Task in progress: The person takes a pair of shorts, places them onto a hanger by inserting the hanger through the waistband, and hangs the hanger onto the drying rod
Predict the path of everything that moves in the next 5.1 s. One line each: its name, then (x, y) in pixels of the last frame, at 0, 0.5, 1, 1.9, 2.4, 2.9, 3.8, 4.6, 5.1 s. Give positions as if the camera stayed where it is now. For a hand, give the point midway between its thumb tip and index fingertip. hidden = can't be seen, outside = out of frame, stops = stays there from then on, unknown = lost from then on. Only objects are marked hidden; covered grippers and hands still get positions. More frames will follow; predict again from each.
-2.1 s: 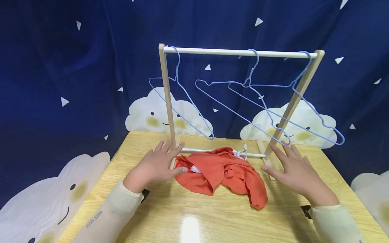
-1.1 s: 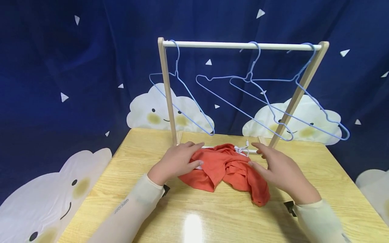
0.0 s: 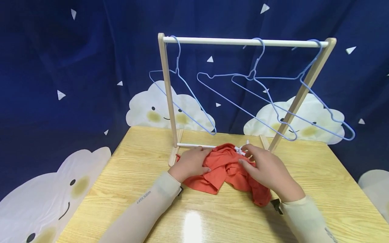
red shorts with white drawstring: (226, 167) (225, 167) (224, 166) (223, 167) (223, 166) (222, 166) (220, 171) (218, 174) (218, 178)
left hand: (213, 159) (213, 162) (213, 163) (213, 162) (213, 160) (207, 152) (208, 156) (197, 155) (201, 156)
right hand: (242, 156) (238, 150) (235, 145) (233, 148) (236, 144) (239, 141) (231, 148) (237, 153) (233, 161)

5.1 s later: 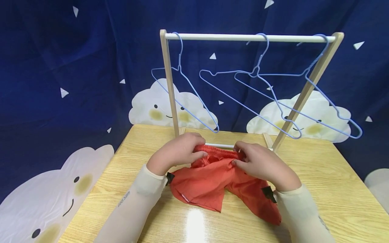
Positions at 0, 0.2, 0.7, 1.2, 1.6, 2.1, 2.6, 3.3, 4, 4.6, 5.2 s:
red shorts with white drawstring: (221, 177) (220, 177) (215, 177) (212, 177) (211, 175) (213, 172) (215, 170) (219, 167) (225, 165) (220, 169) (214, 176)
left hand: (203, 154) (204, 151) (202, 139) (199, 137) (194, 134) (189, 129) (184, 127) (181, 128) (184, 130) (189, 132) (198, 139)
right hand: (236, 159) (233, 163) (238, 168) (242, 170) (244, 171) (252, 157) (263, 155) (267, 140) (279, 133) (269, 150) (253, 174)

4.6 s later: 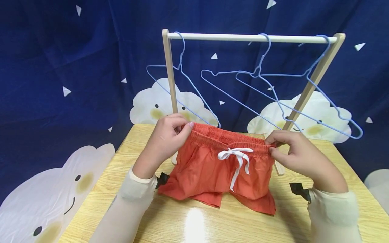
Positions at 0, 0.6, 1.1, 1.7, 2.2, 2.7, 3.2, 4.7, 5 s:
red shorts with white drawstring: (221, 169) (215, 176) stops
blue wire hanger: (256, 92) (256, 92) (256, 92) (256, 92) (256, 92) (254, 93) (252, 92) (271, 89) (277, 94)
left hand: (191, 131) (199, 138) (204, 142) stops
right hand: (270, 150) (253, 174) (251, 153) (271, 110) (272, 107) (270, 113) (270, 114) (286, 125) (289, 129)

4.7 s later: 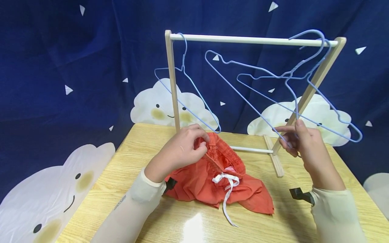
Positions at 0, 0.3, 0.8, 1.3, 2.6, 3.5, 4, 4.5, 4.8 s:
red shorts with white drawstring: (215, 178) (215, 177) (214, 177) (214, 176) (212, 175) (209, 172) (205, 170) (203, 168) (203, 168)
blue wire hanger: (272, 91) (278, 96) (282, 97) (281, 105) (265, 124) (259, 130) (259, 131) stops
left hand: (207, 144) (207, 144) (206, 144) (206, 143) (202, 141) (197, 137) (190, 136) (188, 134) (187, 134)
right hand: (286, 127) (289, 131) (291, 134) (291, 137) (287, 147) (286, 151) stops

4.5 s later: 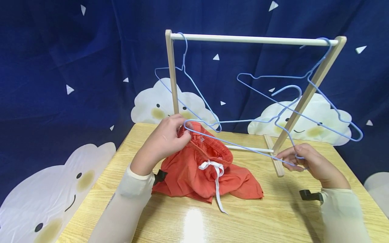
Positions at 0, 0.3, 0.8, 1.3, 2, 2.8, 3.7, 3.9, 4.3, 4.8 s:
blue wire hanger: (259, 132) (259, 132) (258, 136) (254, 137) (251, 140) (251, 139) (247, 142) (246, 142) (241, 144) (235, 145)
left hand: (189, 133) (187, 134) (190, 131) (194, 131) (199, 134) (204, 129) (206, 134) (207, 134) (210, 136) (211, 137)
right hand: (288, 153) (287, 153) (285, 154) (283, 155) (280, 156) (279, 155) (275, 157) (274, 157) (270, 159) (266, 159)

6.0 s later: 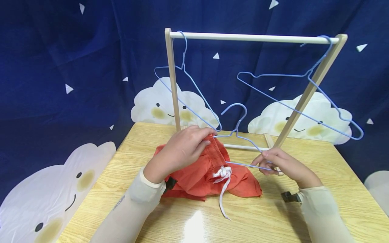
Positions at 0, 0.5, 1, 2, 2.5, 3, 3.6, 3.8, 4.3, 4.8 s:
blue wire hanger: (229, 148) (224, 150) (221, 151) (220, 150) (218, 147) (219, 147) (220, 149) (219, 149) (219, 149) (217, 146)
right hand: (260, 161) (256, 163) (252, 164) (259, 154) (255, 149) (232, 160) (224, 169) (226, 172) (221, 172) (225, 175)

